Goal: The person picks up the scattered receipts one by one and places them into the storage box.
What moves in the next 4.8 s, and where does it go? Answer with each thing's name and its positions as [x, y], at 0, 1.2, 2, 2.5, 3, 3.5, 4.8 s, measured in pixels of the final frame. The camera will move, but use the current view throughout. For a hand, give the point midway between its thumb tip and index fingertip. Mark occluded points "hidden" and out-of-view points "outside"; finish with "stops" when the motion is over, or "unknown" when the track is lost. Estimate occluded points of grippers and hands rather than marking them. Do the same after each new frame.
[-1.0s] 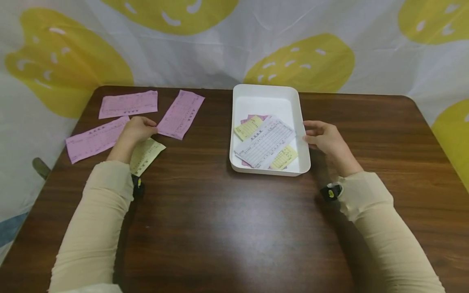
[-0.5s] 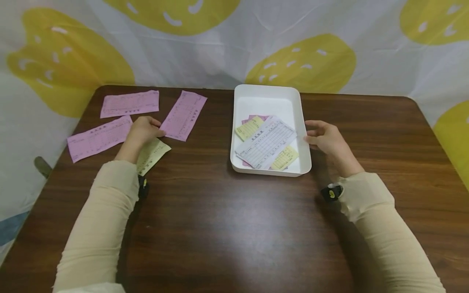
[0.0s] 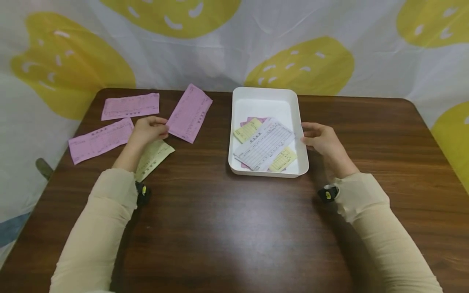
pink receipt: [190, 113] [243, 117] [265, 136] [267, 141] [263, 144] stops
left hand: [175, 126] [221, 133] [245, 145] [247, 145] [243, 142] [204, 139] [144, 148]

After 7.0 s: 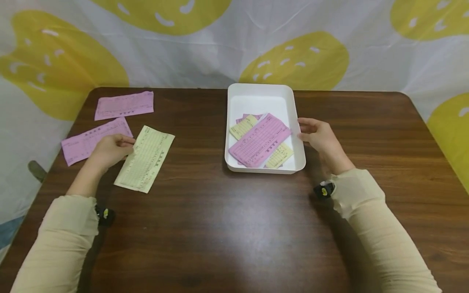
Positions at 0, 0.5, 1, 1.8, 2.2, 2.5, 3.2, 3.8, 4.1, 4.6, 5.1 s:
yellow receipt: [145, 159] [158, 148] [173, 140] [194, 134] [209, 128] [226, 130] [251, 131] [258, 133] [259, 134] [266, 142] [266, 142]
left hand: [143, 146] [153, 139] [162, 133] [182, 129] [197, 124] [213, 124] [238, 124] [246, 126] [248, 126] [244, 124] [202, 121]

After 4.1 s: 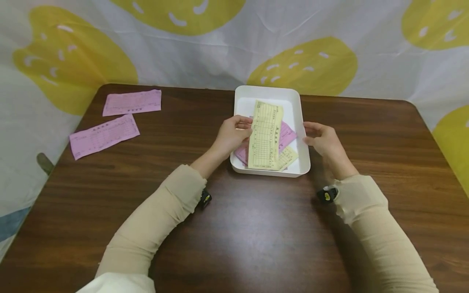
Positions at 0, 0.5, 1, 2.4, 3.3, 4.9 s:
yellow receipt: [265, 136] [272, 145] stops
left hand: [254, 128] [251, 126] [209, 121] unknown

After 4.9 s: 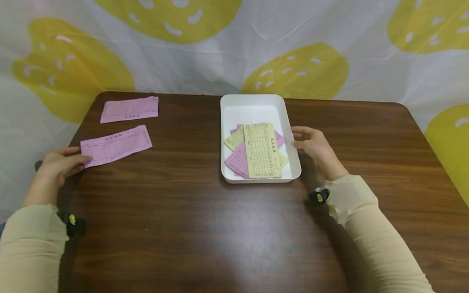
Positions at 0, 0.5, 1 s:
pink receipt: hidden [113, 144] [118, 134]

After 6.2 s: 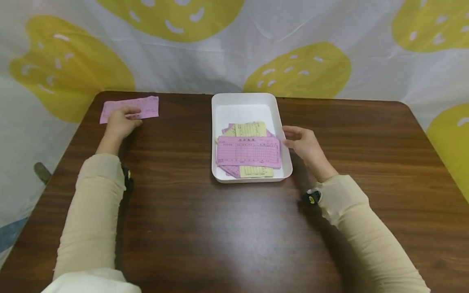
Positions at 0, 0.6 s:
pink receipt: [132, 107] [146, 118]

